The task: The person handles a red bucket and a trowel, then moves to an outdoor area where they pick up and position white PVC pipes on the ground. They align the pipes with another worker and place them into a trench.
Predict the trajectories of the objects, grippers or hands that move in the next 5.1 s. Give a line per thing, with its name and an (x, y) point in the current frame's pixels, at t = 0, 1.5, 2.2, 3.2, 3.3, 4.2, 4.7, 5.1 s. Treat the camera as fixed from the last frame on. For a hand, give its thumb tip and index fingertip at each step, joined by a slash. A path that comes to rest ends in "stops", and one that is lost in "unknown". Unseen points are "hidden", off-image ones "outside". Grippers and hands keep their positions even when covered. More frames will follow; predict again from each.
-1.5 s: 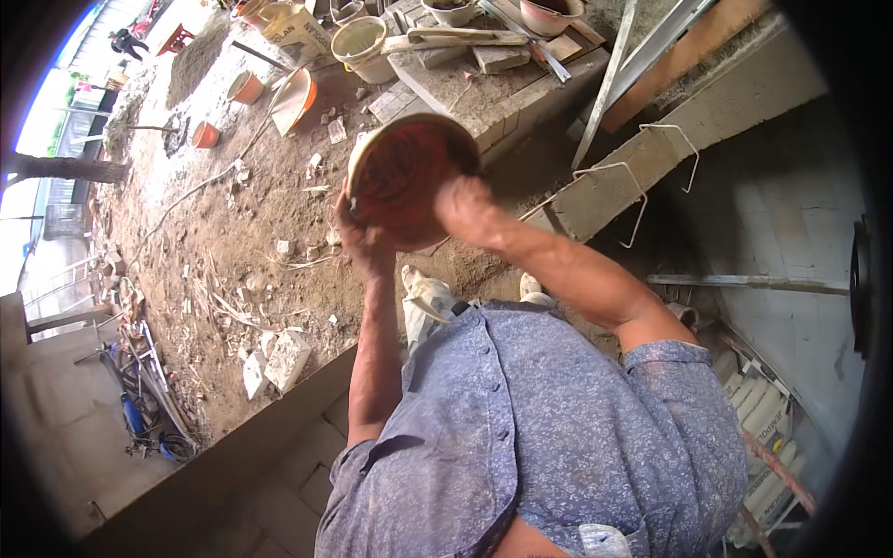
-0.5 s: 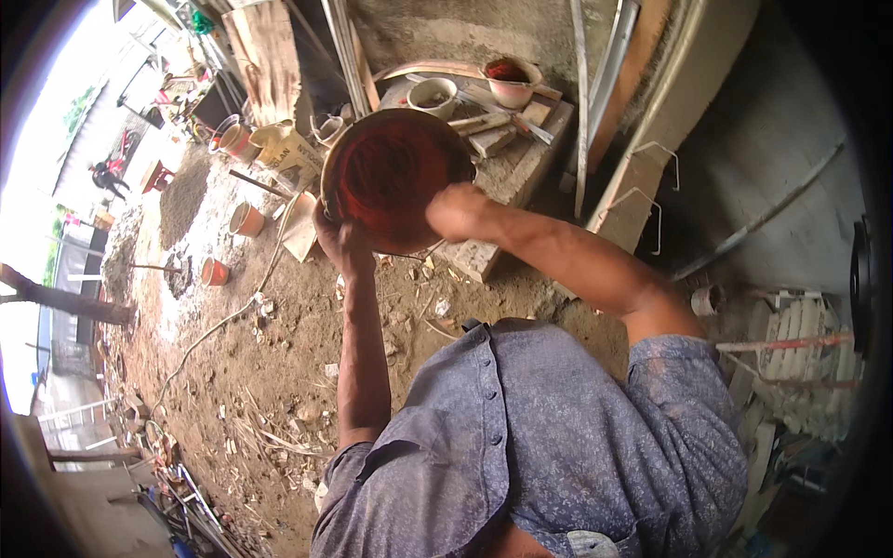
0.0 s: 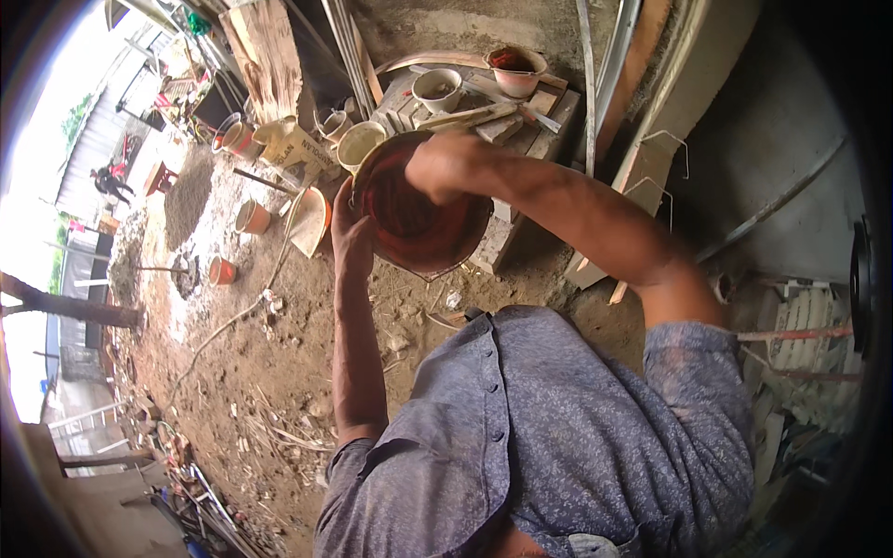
red bucket: (419, 206) (388, 201) (367, 257) (390, 220) (396, 199) (389, 208) (381, 216) (395, 210)
trowel with wooden handle: hidden (423, 224) (508, 167) (463, 184) (465, 210) hidden hidden hidden
left hand: (375, 219)/(356, 178) (326, 196)/(316, 179) (336, 194)/(345, 181) (347, 162)/(354, 150) (347, 157)/(352, 142) (360, 201)/(356, 192) (334, 215)/(319, 203) (339, 216)/(329, 202)
right hand: (447, 190)/(442, 187) (440, 210)/(429, 239) (535, 165)/(521, 154) (498, 204)/(499, 194) (488, 226)/(492, 215) (437, 276)/(432, 264) (437, 215)/(441, 217) (446, 221)/(444, 213)

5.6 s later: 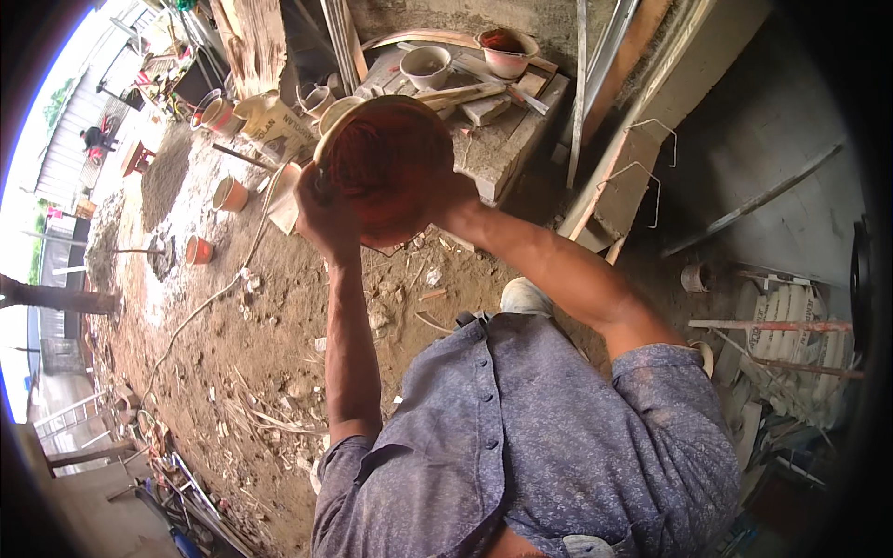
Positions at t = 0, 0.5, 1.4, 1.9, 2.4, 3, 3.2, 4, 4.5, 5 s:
red bucket: (384, 170) (379, 131) (368, 61) (421, 66) (473, 99) (380, 205) (348, 222) (336, 237) (343, 216) (357, 219)
trowel with wooden handle: hidden hidden hidden hidden (465, 101) (592, 257) (610, 254) (607, 263) (607, 262) (581, 248)
left hand: (326, 180)/(314, 166) (338, 136)/(329, 129) (319, 87)/(301, 82) (377, 74)/(373, 51) (422, 99)/(422, 75) (356, 198)/(348, 191) (324, 212)/(316, 211) (305, 236)/(294, 231) (310, 208)/(298, 203) (327, 206)/(313, 201)
right hand: (424, 197)/(421, 188) (429, 159)/(426, 150) (412, 92)/(417, 88) (430, 111)/(431, 108) (471, 93)/(450, 103) (578, 255)/(568, 254) (596, 252)/(589, 259) (607, 271)/(608, 279) (603, 268)/(606, 276) (577, 251)/(571, 258)

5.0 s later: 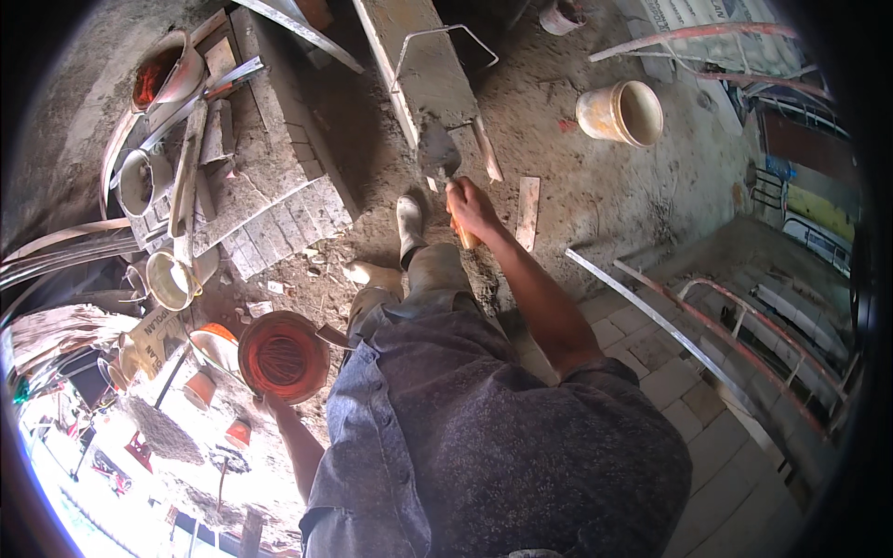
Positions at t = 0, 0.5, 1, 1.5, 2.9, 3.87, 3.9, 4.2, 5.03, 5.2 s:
red bucket: (283, 357) (290, 360) (296, 365) (304, 362) (204, 333) (238, 329) (241, 329) (269, 359) (280, 348) (289, 356)
trowel with wooden handle: (446, 174) (512, 141) (463, 113) (472, 129) (395, 149) (464, 152) (465, 150) (444, 150) (494, 121) (466, 134)
left hand: (264, 389)/(254, 394) (268, 389)/(261, 395) (275, 396)/(265, 401) (285, 396)/(280, 401) (181, 354)/(169, 344) (219, 357)/(210, 358) (221, 358)/(211, 359) (250, 386)/(238, 385) (264, 378)/(252, 380) (269, 383)/(259, 388)
right hand: (448, 185)/(449, 192) (513, 156)/(518, 157) (484, 123)/(486, 113) (480, 172)/(485, 153) (375, 157)/(374, 160) (460, 175)/(474, 171) (462, 175)/(476, 170) (442, 175)/(457, 169) (502, 146)/(510, 138) (489, 144)/(493, 134)

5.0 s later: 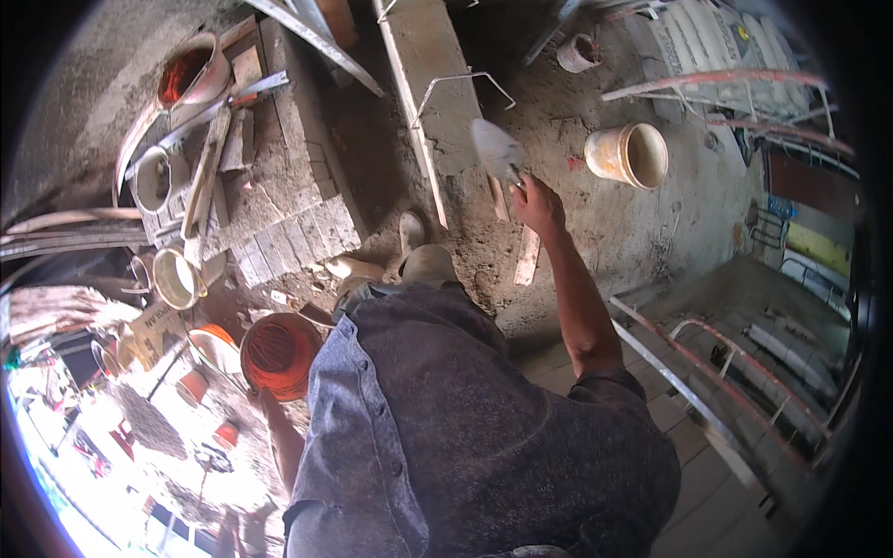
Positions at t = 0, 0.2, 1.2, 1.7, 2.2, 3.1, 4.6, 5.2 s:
red bucket: (279, 356) (287, 364) (290, 360) (297, 365) (306, 356) (288, 344) (278, 362) (276, 374)
trowel with wooden handle: (509, 165) (482, 175) (492, 127) (491, 116) (485, 184) (490, 125) (583, 149) (313, 307)
left hand: (261, 383)/(249, 384) (266, 389)/(255, 392) (273, 390)/(263, 393) (276, 392)/(264, 393) (290, 387)/(283, 390) (265, 371)/(256, 372) (253, 385)/(252, 385) (273, 403)/(259, 404)
right hand: (514, 190)/(522, 183) (502, 188)/(507, 177) (503, 143)/(512, 139) (492, 134)/(502, 133) (508, 190)/(509, 181) (499, 140)/(507, 139) (588, 163)/(594, 157) (336, 308)/(309, 286)

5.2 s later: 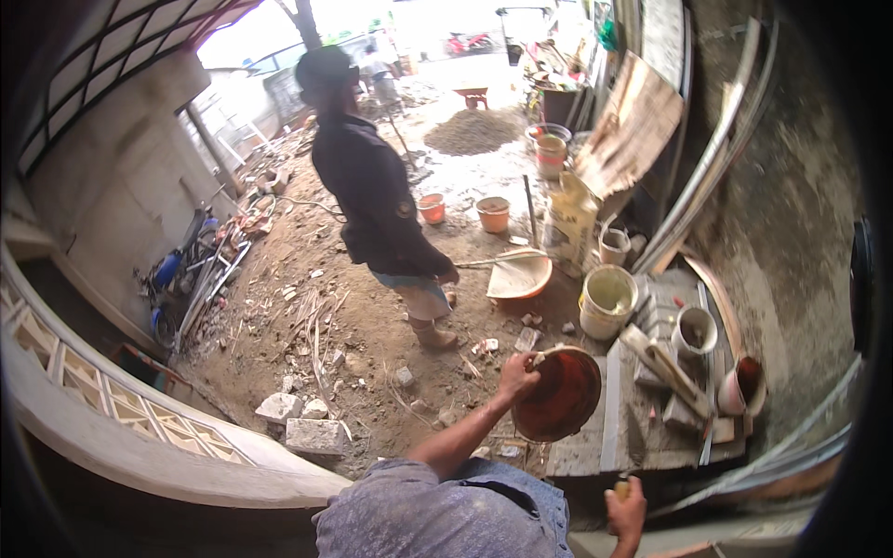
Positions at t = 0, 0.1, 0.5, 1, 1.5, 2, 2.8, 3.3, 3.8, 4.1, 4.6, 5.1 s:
red bucket: (557, 395) (541, 384) (489, 368) (490, 360) (526, 385) (566, 380) (533, 415) (656, 430) (660, 427) (660, 427) hidden hidden
trowel with wooden handle: (622, 481) (586, 434) (517, 402) (521, 390) (561, 405) (605, 416) (554, 439) (645, 457) (648, 445) (648, 445) hidden hidden
left hand: (533, 372)/(533, 353) (516, 372)/(516, 346) (467, 365)/(466, 337) (469, 352)/(475, 325) (501, 373)/(509, 347) (344, 335)/(370, 298) (437, 327)/(438, 327) (350, 452)/(348, 441) (397, 449)/(388, 451) (416, 443)/(420, 464) (374, 320)/(372, 324) (325, 265)/(321, 270)
right hand: (609, 494)/(627, 478) (577, 468)/(593, 448) (521, 429)/(531, 408) (542, 388)/(548, 392) (581, 405)/(577, 399) (595, 406)/(595, 405) (557, 440)/(558, 445) (648, 465)/(639, 478) (629, 448)/(620, 467) (535, 507)/(541, 518) (468, 288)/(461, 305) (397, 243)/(404, 257)

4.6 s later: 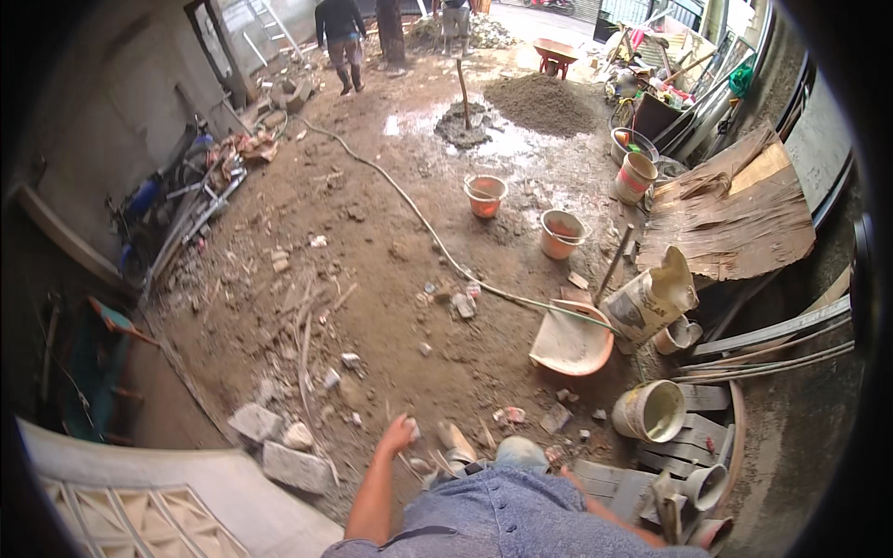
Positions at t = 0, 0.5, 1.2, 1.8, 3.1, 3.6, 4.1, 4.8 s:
left hand: (414, 424)/(406, 415) (354, 285)/(347, 285) (337, 188)/(337, 191) (348, 4)/outside (319, 77)/(319, 82) (324, 61)/(323, 63) (352, 30)/(352, 32) (374, 27)/(372, 29)
right hand: (558, 461)/(540, 474) (473, 305)/(473, 320) (396, 120)/(402, 126) (387, 71)/(389, 78) (353, 43)/(354, 50) (352, 35)/(355, 38) (373, 33)/(373, 37) (382, 27)/(384, 27)

